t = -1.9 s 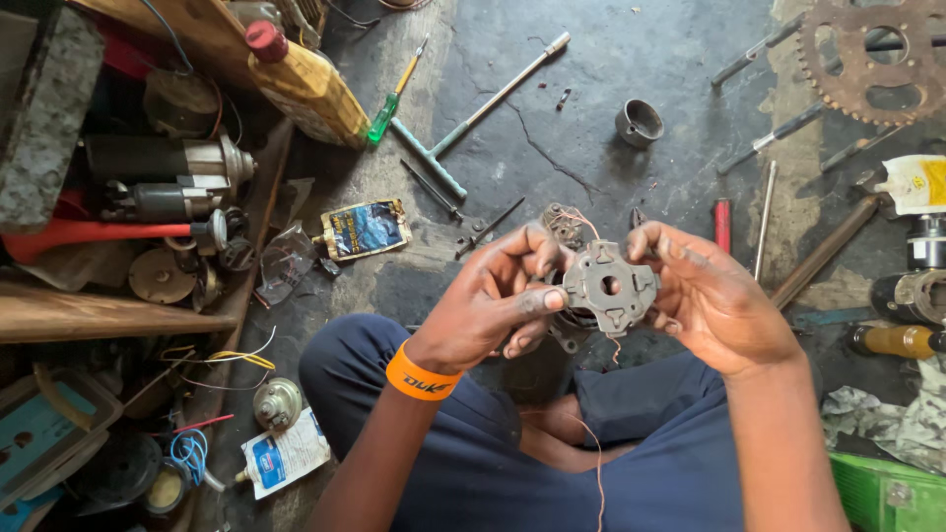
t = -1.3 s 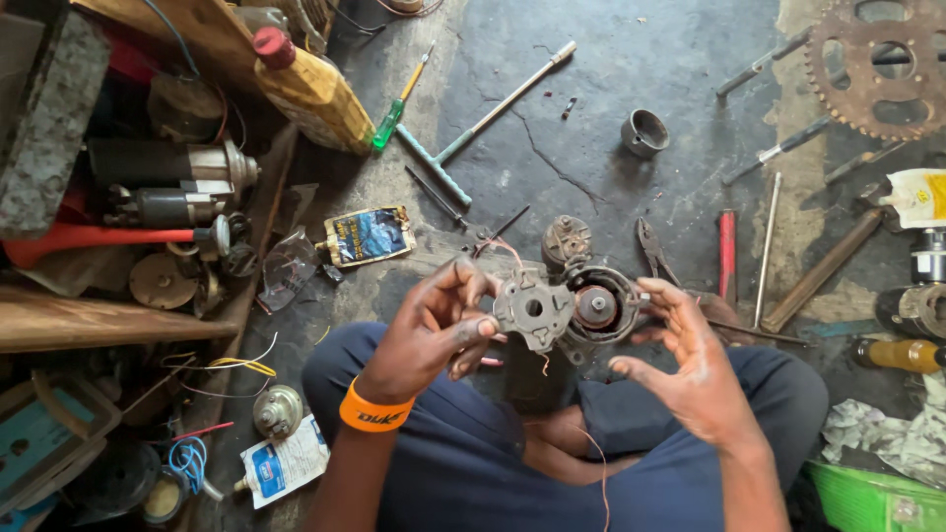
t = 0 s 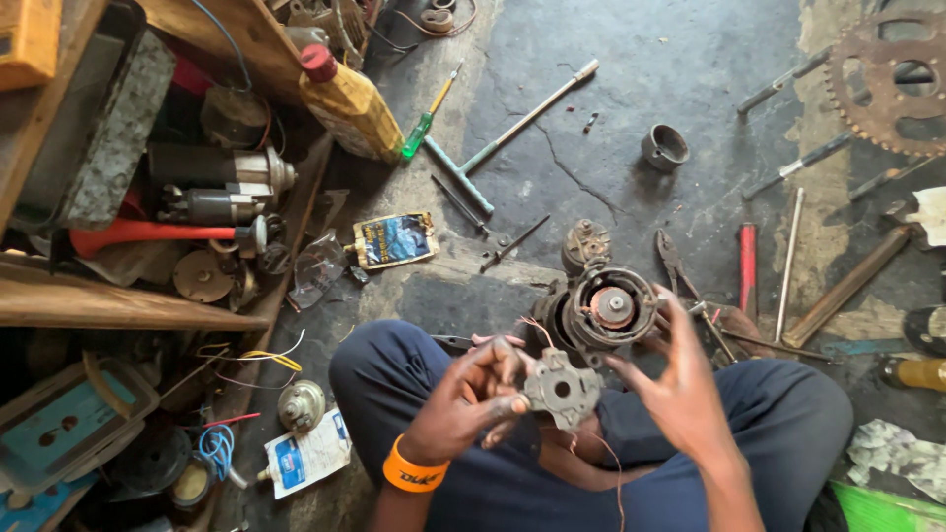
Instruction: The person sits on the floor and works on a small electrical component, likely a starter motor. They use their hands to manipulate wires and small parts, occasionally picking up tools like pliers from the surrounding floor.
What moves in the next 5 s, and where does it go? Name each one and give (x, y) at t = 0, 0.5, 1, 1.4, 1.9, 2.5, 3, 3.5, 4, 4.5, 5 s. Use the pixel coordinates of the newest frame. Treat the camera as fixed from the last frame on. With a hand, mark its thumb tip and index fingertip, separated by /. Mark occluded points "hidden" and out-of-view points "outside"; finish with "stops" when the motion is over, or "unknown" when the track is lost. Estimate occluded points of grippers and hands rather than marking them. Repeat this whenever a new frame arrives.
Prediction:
grey metal brush holder plate with wires: (562, 390) (598, 442) (635, 362) (634, 306) (614, 295) (607, 293) (610, 292) (606, 291) (609, 290) (617, 297) (609, 298)
left hand: (525, 402)/(506, 384) (555, 447)/(533, 423) (592, 376)/(583, 355) (597, 316)/(600, 301) (584, 316)/(591, 285) (571, 296)/(567, 263) (573, 296)/(567, 269) (569, 294)/(563, 265) (574, 299)/(566, 265) (579, 305)/(568, 272) (574, 305)/(571, 272)
right hand: (610, 361)/(654, 289) (658, 437)/(619, 413) (675, 379)/(673, 344) (669, 329)/(656, 298) (650, 313)/(644, 292) (647, 309)/(638, 289) (650, 308)/(641, 289) (689, 309)/(637, 285) (693, 314)/(640, 284) (709, 320)/(649, 287) (656, 306)/(641, 287)

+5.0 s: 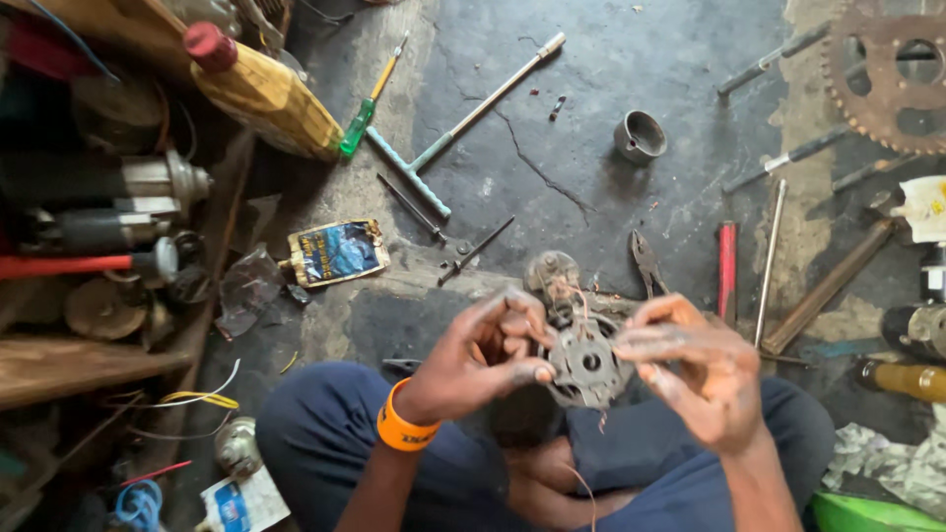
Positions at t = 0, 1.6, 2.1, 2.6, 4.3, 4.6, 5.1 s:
grey metal brush holder plate with wires: (588, 364) hidden hidden hidden outside outside outside
right hand: (644, 373)/(626, 351) (686, 397)/(669, 386) (682, 398)/(668, 387) (678, 396)/(664, 383) outside outside outside

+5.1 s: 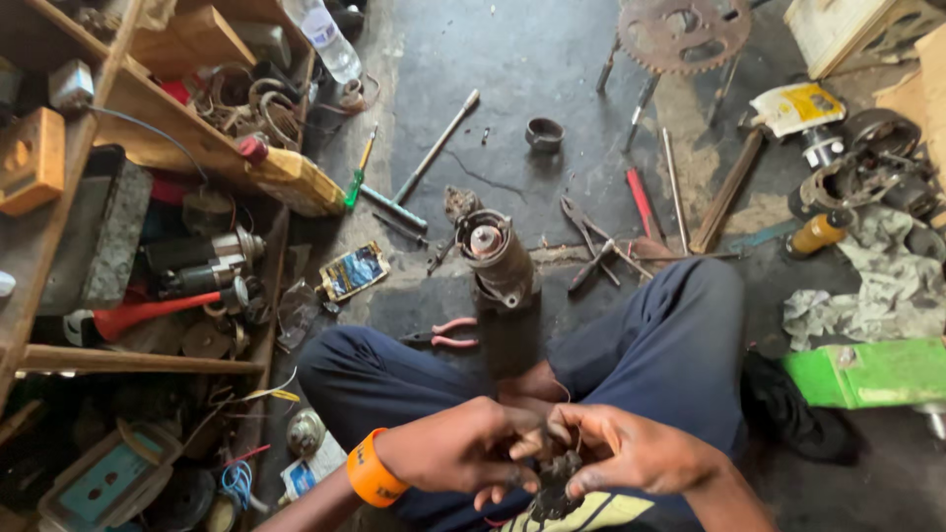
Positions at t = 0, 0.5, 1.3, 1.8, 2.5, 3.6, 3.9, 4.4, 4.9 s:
grey metal brush holder plate with wires: (556, 482) (566, 505) outside outside outside outside outside outside outside
left hand: (525, 484)/(527, 465) (536, 502)/(519, 490) outside/(488, 520) outside/(487, 528) outside outside outside outside outside
right hand: (574, 493)/(566, 456) (579, 500)/(533, 460) (548, 497)/(549, 494) (551, 518)/(562, 530) outside (559, 522)/outside (572, 531)/(542, 518) outside/(573, 498) outside/(568, 514)

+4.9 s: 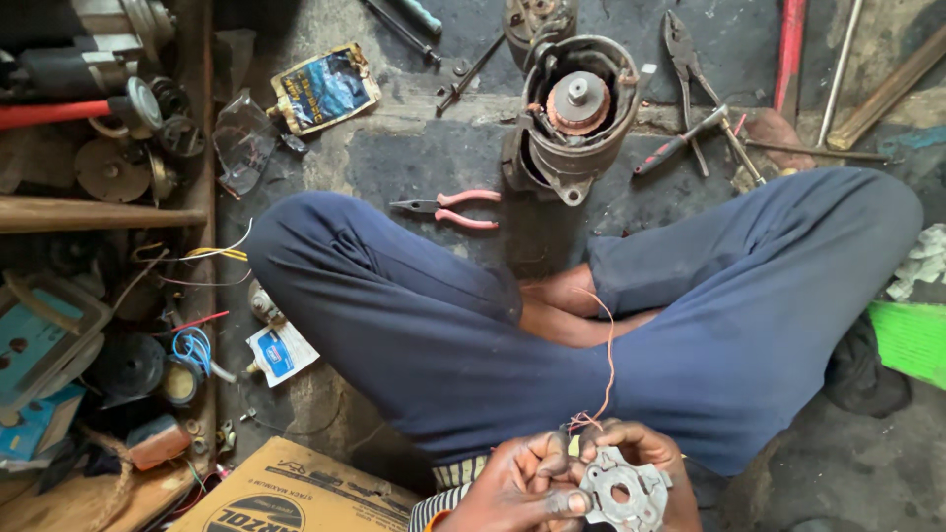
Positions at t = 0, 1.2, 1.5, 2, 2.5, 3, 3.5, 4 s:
grey metal brush holder plate with wires: (622, 494) (622, 517) (622, 464) (610, 433) (590, 378) (596, 305) (601, 300) (630, 308)
left hand: (579, 505)/(544, 478) (574, 524)/(532, 491) (577, 463)/(560, 458) (559, 414)/(563, 423) (533, 398)/(546, 375) (544, 317)/(523, 282) (587, 304)/(587, 292) (635, 307)/(627, 280)
right hand: (609, 470)/(601, 442) (641, 500)/(612, 480) (653, 491)/(620, 435) (635, 432)/(610, 412) (613, 395)/(594, 370) (615, 324)/(599, 305) (629, 326)/(631, 283) (640, 360)/(642, 322)

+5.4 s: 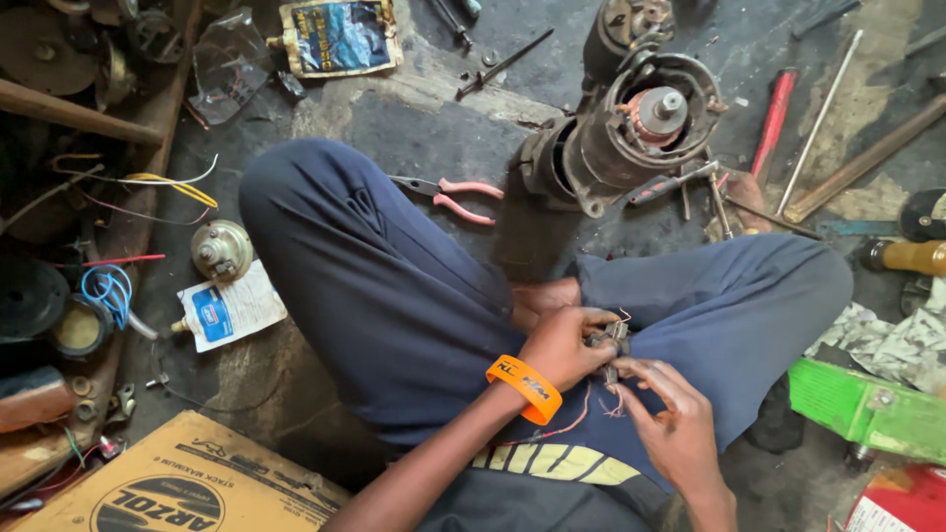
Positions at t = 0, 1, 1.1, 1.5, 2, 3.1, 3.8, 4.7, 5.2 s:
grey metal brush holder plate with wires: (610, 349) (609, 349) (608, 347) (605, 341) (601, 324) (562, 257) (564, 255) (570, 253) (567, 267)
small dark carbon brush: hidden hidden hidden hidden hidden (614, 336) (648, 328) (761, 354) hidden
left hand: (613, 344)/(616, 317) (614, 343)/(606, 332) (615, 342)/(605, 326) (605, 338)/(601, 321) (599, 335)/(603, 308) (559, 257)/(570, 236) (565, 258)/(563, 231) (574, 256)/(574, 235) (564, 265)/(580, 243)
right hand: (616, 390)/(621, 361) (609, 385)/(617, 358) (610, 384)/(616, 354) (608, 384)/(612, 355) (640, 348)/(654, 301) (610, 341)/(621, 319) (647, 337)/(634, 316) (775, 359)/(763, 336) (603, 289)/(598, 261)

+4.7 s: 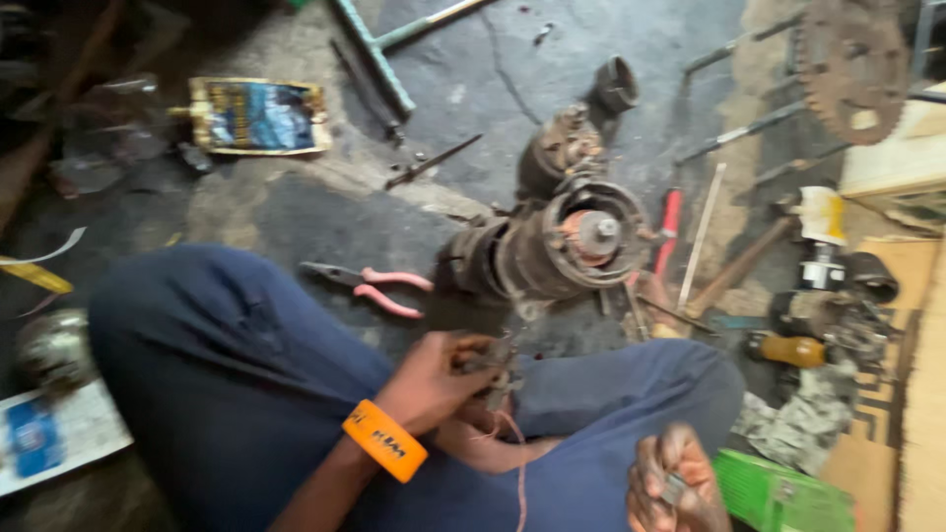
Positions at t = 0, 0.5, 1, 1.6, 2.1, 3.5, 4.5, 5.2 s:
grey metal brush holder plate with wires: (492, 366) (489, 387) (493, 394) (509, 417) (536, 442) (612, 249) (613, 244) (603, 241)
left hand: (497, 372)/(497, 346) (486, 385)/(502, 358) (486, 394)/(492, 364) (497, 397)/(492, 382) (509, 430)/(515, 437) (592, 250)/(573, 266) (598, 251)/(561, 272) (580, 255)/(561, 264)
right hand: (685, 496)/(673, 469) (525, 416)/(521, 387) (524, 424)/(509, 398) (536, 442)/(529, 406) (560, 470)/(548, 444) (655, 249)/(638, 264) (647, 236)/(653, 241) (629, 237)/(630, 237)

